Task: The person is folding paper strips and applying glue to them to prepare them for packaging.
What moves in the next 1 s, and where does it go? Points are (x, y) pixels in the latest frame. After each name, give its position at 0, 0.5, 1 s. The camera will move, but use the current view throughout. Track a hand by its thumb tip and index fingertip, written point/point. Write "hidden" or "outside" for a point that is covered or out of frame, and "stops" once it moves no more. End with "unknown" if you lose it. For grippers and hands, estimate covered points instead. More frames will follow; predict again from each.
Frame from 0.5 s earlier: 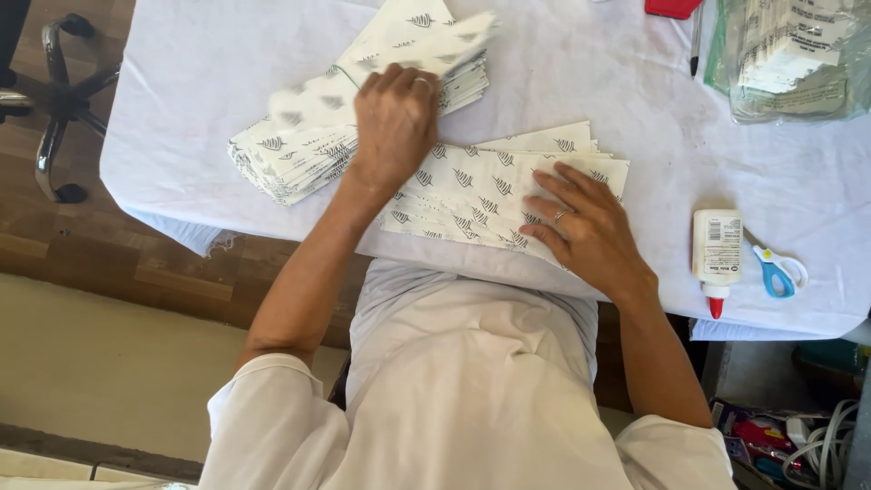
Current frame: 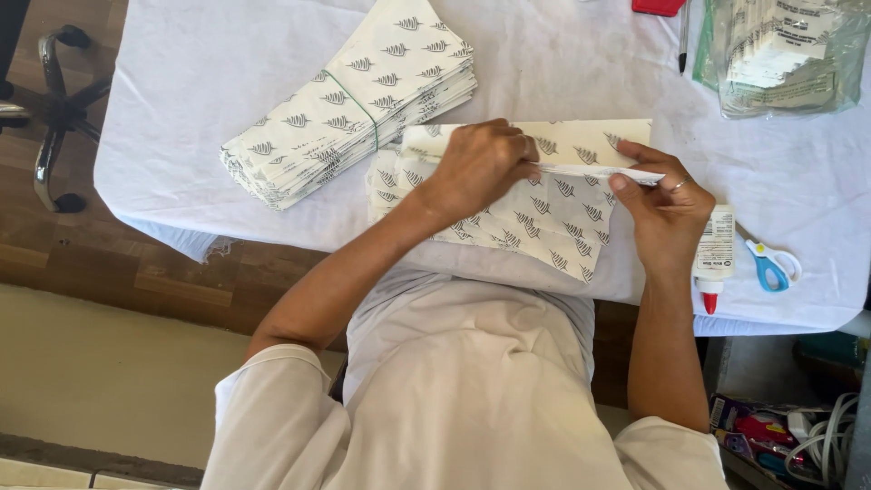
white paper strip with leaf print: (531, 157) (519, 180) (516, 193)
left hand: (534, 175)/(527, 164) (523, 147)/(506, 148) (533, 173)/(514, 160)
right hand: (611, 178)/(623, 174) (597, 169)/(640, 132) (549, 166)/(579, 169)

